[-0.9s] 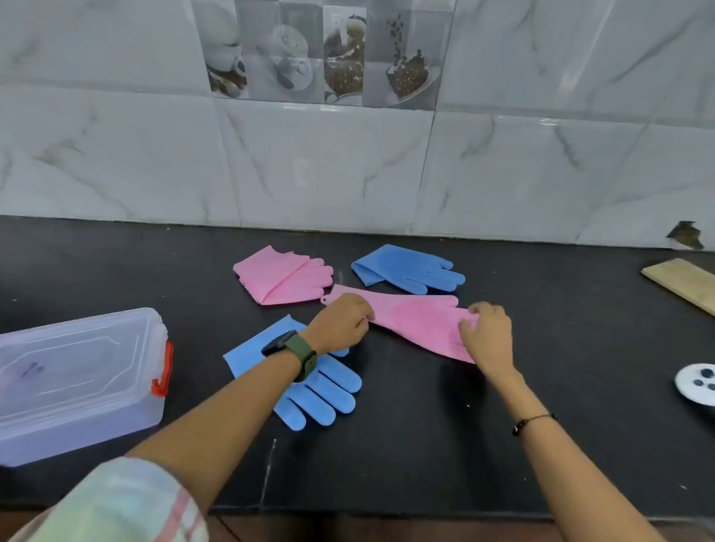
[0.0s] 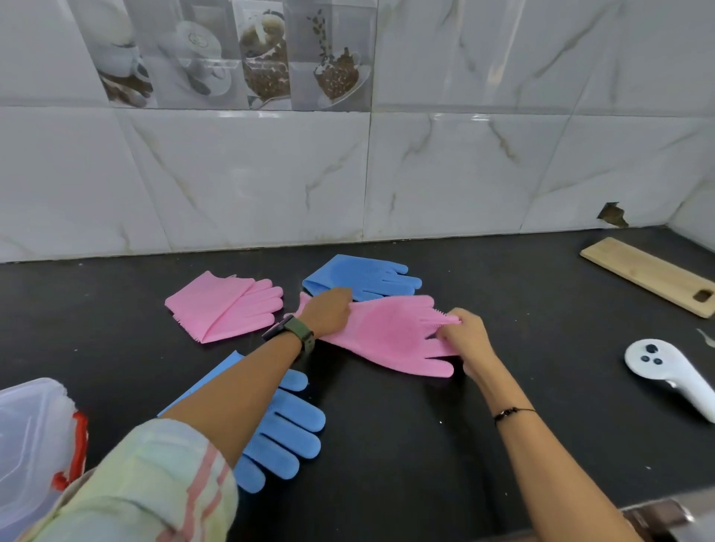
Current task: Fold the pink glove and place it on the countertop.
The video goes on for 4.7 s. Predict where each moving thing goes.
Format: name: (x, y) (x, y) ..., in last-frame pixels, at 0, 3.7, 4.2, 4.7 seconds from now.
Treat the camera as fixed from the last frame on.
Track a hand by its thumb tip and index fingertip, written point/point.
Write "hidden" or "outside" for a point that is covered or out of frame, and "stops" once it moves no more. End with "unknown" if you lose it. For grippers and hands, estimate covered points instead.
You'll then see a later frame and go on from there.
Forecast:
pink rubber glove: (385, 332) (424, 527) stops
pink rubber glove: (221, 306) (300, 422) (398, 394) (385, 396)
left hand: (345, 301)/(346, 307) (333, 356)/(328, 350) unknown
right hand: (447, 334)/(445, 325) (331, 408)/(320, 373) (421, 407)/(409, 363) (400, 412)/(392, 391)

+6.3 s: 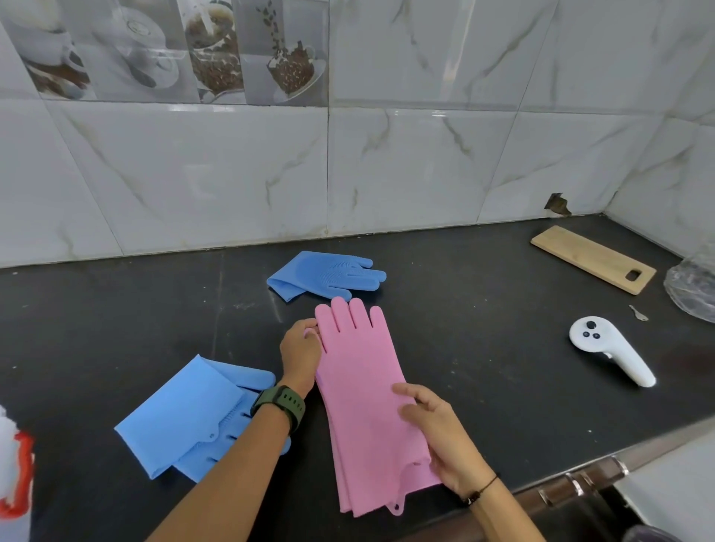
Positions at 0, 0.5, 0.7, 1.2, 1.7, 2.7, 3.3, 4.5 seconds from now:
left hand: (307, 334)/(324, 327) (308, 323)/(321, 323) (307, 329)/(319, 329) (319, 328)/(325, 317) (370, 388)/(360, 353) (342, 479)/(348, 484) (303, 330)/(308, 339) (306, 455)/(323, 450)
right hand: (400, 413)/(389, 390) (412, 436)/(404, 396) (420, 431)/(402, 388) (427, 428)/(399, 392) (413, 425)/(405, 401) (419, 427)/(411, 402) (381, 311)/(383, 315) (429, 434)/(377, 424)

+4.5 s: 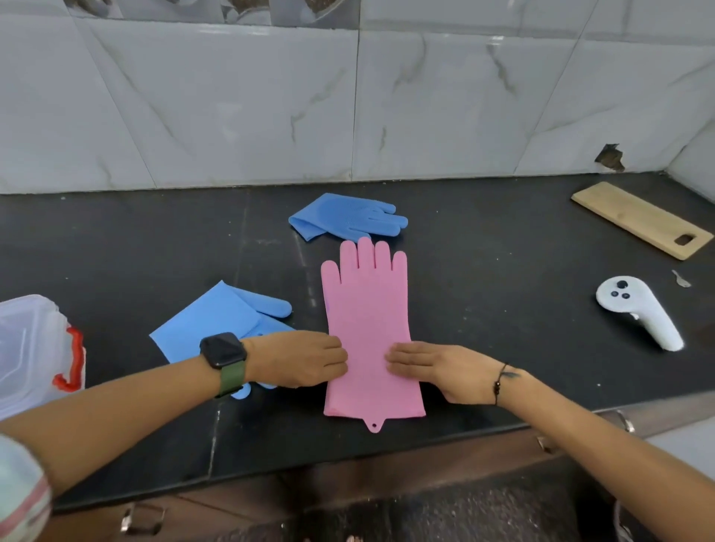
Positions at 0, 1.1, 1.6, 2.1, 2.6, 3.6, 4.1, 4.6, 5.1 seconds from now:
pink rubber glove: (369, 333) (365, 298) (368, 295) (367, 295) (367, 289) (364, 280) (365, 280) (362, 280) (368, 286)
left hand: (314, 374)/(330, 373) (337, 298)/(332, 309) (341, 296)/(331, 274) (320, 307)/(340, 297) (332, 288)/(338, 294) (332, 269)/(323, 281) (333, 256)/(329, 247) (336, 257)/(323, 250) (370, 289)/(359, 302)
right hand: (433, 370)/(384, 356) (408, 302)/(410, 287) (409, 299)/(399, 272) (424, 309)/(388, 286) (404, 321)/(388, 286) (396, 272)/(403, 268) (395, 271)/(382, 238) (380, 262)/(383, 264) (351, 274)/(363, 262)

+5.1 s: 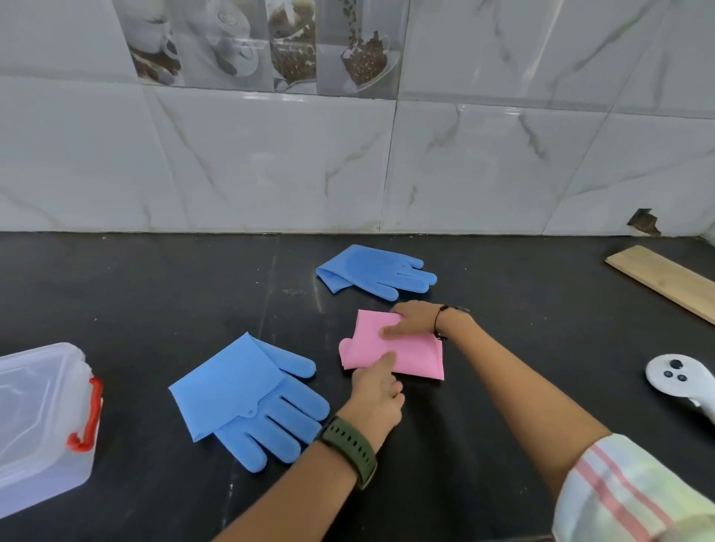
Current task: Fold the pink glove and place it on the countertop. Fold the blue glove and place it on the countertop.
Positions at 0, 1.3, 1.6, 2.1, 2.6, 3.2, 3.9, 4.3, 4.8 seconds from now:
pink rubber glove: (397, 349) (410, 358) (414, 362) (501, 388) (491, 413) (488, 411) (495, 406) stops
left hand: (401, 355)/(387, 366) (387, 345)/(369, 344) (389, 347)/(378, 346) (470, 338)/(471, 348) (477, 347)/(467, 347) (492, 396)/(499, 360) (346, 318)/(348, 291) (322, 314)/(338, 311) (310, 251)/(344, 266)
right hand: (379, 333)/(391, 320) (396, 344)/(398, 336) (403, 341)/(406, 339) (506, 361)/(513, 368) (515, 387)/(524, 401) (504, 388)/(509, 353) (351, 286)/(356, 269) (341, 254)/(338, 259) (400, 212)/(389, 211)

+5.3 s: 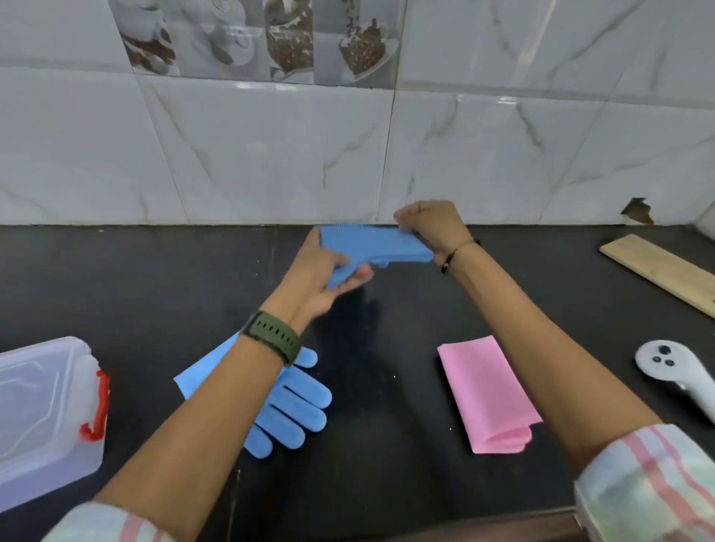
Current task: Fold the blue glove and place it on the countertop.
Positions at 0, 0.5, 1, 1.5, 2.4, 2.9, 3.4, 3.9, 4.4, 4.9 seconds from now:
blue rubber glove: (371, 246) (371, 380) (383, 385) (377, 398) stops
blue rubber glove: (268, 393) (268, 393) (268, 393) (268, 393) (258, 384) (258, 398) (280, 465) (382, 383) (380, 394) (378, 395)
left hand: (344, 266)/(350, 234) (361, 437)/(356, 398) (380, 397)/(376, 373) (412, 433)/(380, 386) (216, 380)/(222, 359) (279, 357)/(265, 356) (322, 338)/(322, 343) (332, 325)/(364, 346) (341, 330)/(345, 334) (327, 335)/(324, 337)
right hand: (403, 228)/(396, 221) (418, 391)/(406, 388) (417, 395)/(404, 390) (363, 335)/(365, 310) (289, 355)/(293, 353) (290, 340)/(292, 325) (315, 335)/(293, 331) (401, 334)/(382, 313) (395, 340)/(387, 326) (399, 327)/(398, 336)

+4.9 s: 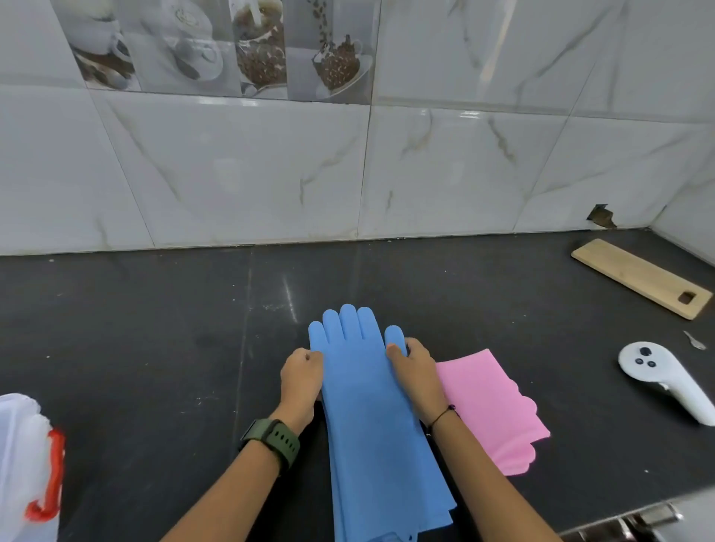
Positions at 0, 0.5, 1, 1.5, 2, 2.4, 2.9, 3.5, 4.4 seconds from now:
blue rubber glove: (374, 425) (372, 424) (373, 428) (376, 426) (371, 419) (372, 418) (364, 385) (364, 381) (360, 361)
left hand: (316, 363)/(313, 365) (339, 388)/(311, 357) (335, 455)/(330, 416) (332, 491)/(353, 446) (312, 457)/(344, 444) (311, 477)/(332, 462) (319, 412)/(323, 411) (317, 402)/(327, 397) (312, 374)/(330, 376)
right hand: (391, 349)/(391, 358) (396, 378)/(423, 348) (422, 445)/(422, 394) (422, 443)/(415, 404) (436, 452)/(404, 436) (451, 486)/(432, 465) (412, 394)/(422, 407) (413, 375)/(391, 358) (405, 366)/(388, 365)

